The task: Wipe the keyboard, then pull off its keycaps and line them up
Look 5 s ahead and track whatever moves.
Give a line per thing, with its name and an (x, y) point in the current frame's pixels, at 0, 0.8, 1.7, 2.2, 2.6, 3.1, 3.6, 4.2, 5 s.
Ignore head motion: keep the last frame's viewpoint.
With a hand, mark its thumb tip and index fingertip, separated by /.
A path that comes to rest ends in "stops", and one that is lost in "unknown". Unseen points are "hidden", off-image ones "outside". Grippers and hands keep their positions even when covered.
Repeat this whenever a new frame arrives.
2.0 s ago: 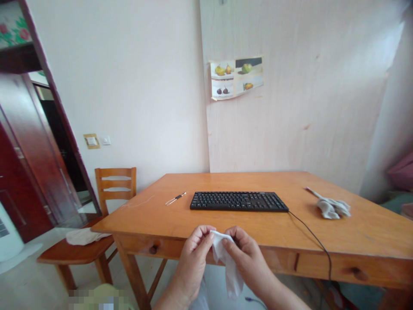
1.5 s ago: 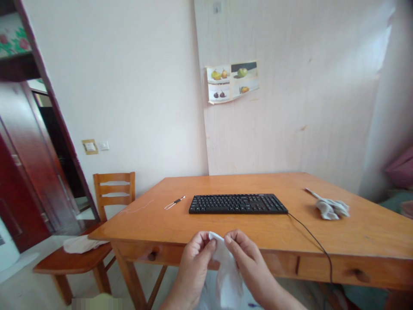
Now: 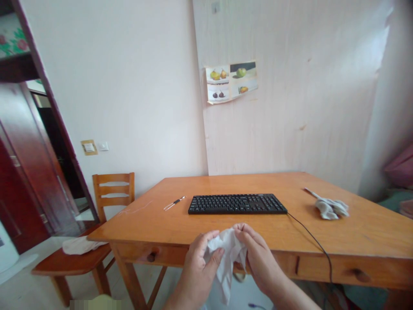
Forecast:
white cleaning wipe: (227, 256) (219, 259) (218, 274) (222, 280) (218, 285) (228, 289) (230, 292) (228, 281) (246, 245)
left hand: (221, 250)/(219, 235) (217, 245)/(217, 248) (217, 246)/(222, 250) (218, 247)/(217, 249) (219, 247)/(218, 247) (219, 247)/(219, 246) (217, 242)/(217, 245) (220, 236)/(218, 237) (198, 206)/(197, 209)
right hand: (236, 233)/(234, 235) (225, 249)/(226, 244) (221, 251)/(217, 245) (226, 248)/(225, 250) (223, 256)/(221, 248) (224, 253)/(218, 245) (222, 253)/(223, 249) (226, 251)/(224, 237) (239, 226)/(237, 227)

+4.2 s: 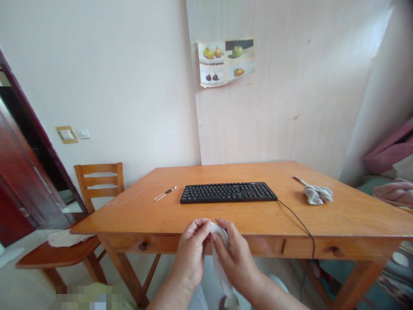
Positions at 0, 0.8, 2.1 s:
white cleaning wipe: (219, 267) (237, 232) (216, 205)
left hand: (211, 225)/(209, 226) (189, 196)/(188, 199) (181, 181)/(183, 184)
right hand: (217, 238)/(216, 225) (231, 214)/(229, 215) (204, 194)/(204, 197)

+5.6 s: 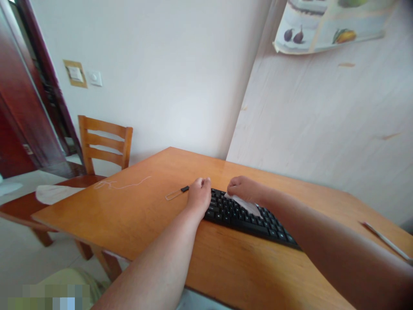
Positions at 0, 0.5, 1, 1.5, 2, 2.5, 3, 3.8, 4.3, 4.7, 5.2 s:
white cleaning wipe: (246, 205) (235, 204) (246, 204) (222, 195) (224, 200) (225, 203) (229, 210) (251, 218) (257, 212) (253, 210) (234, 205)
left hand: (209, 179)/(210, 188) (209, 181)/(211, 186) (210, 182)/(211, 185) (210, 181)/(211, 186) (210, 180)/(211, 187) (210, 181)/(211, 188) (211, 181)/(211, 187) (224, 179)/(226, 189) (234, 189)/(230, 198) (213, 175)/(215, 185) (210, 175)/(212, 185)
right hand: (231, 194)/(230, 197) (223, 191)/(221, 194) (227, 193)/(222, 193) (223, 192)/(220, 194) (227, 198)/(222, 200) (228, 202)/(224, 206) (232, 210)/(227, 213) (235, 200)/(233, 198) (236, 194)/(235, 195) (232, 200)/(232, 202) (216, 199)/(218, 200)

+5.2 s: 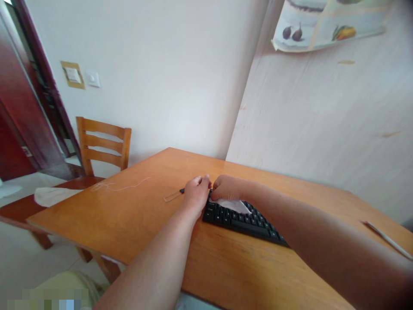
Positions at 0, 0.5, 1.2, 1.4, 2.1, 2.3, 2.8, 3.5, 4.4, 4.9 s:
white cleaning wipe: (234, 206) (242, 206) (255, 210) (260, 213) (279, 218) (284, 220) (294, 224) (306, 228) (343, 243) (346, 246)
left hand: (209, 176)/(211, 185) (209, 176)/(211, 186) (213, 178)/(213, 187) (213, 178)/(213, 187) (215, 180)/(213, 188) stops
right hand: (215, 200)/(218, 201) (221, 201)/(223, 203) (234, 206)/(234, 205) (238, 208)/(237, 205) (257, 213)/(254, 210) (263, 215)/(258, 211) (270, 217)/(265, 213) (282, 219)/(277, 217) (312, 227)/(308, 227) (315, 220)/(316, 224)

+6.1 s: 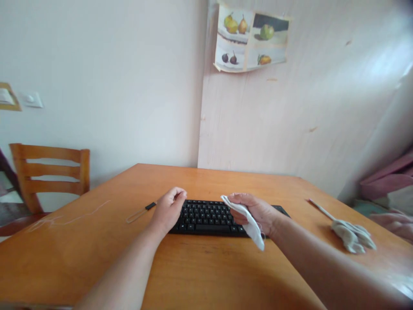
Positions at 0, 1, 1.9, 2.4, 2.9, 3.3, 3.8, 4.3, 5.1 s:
white cleaning wipe: (250, 225) (209, 216) (206, 210) (220, 209) (234, 209) (247, 211) (258, 212) (265, 214) (273, 210)
left hand: (187, 194)/(187, 197) (168, 188)/(169, 194) (174, 192)/(176, 197) (178, 193)/(179, 199) stops
right hand: (231, 200)/(239, 209) (189, 205)/(193, 206) (187, 207)/(188, 208) (201, 207)/(201, 208) (216, 207)/(215, 209) (229, 209)/(228, 210) (240, 209)/(239, 210) (244, 211)/(245, 211) (251, 208)/(252, 209)

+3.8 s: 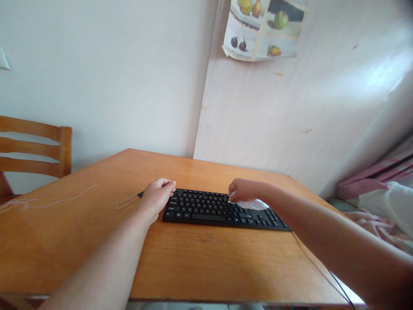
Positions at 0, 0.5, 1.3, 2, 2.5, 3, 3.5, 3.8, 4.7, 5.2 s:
white cleaning wipe: (252, 205) (258, 207) (267, 203) (196, 198) (212, 197) (234, 201) (250, 204) (261, 205) (289, 245) (275, 279)
left hand: (177, 182)/(175, 188) (177, 184)/(176, 189) (174, 182)/(173, 189) (170, 179)/(172, 188) (175, 181)/(174, 193) (176, 182)/(173, 193) (177, 182)/(173, 193) (177, 182)/(173, 192) (189, 183)/(186, 184) (247, 239)/(237, 254)
right hand: (235, 201)/(233, 203) (238, 203)/(239, 204) (246, 200)/(246, 202) (175, 190)/(178, 193) (193, 192)/(193, 195) (214, 195)/(214, 197) (234, 197)/(233, 199) (245, 199)/(244, 200) (268, 204)/(278, 221) (257, 241)/(255, 246)

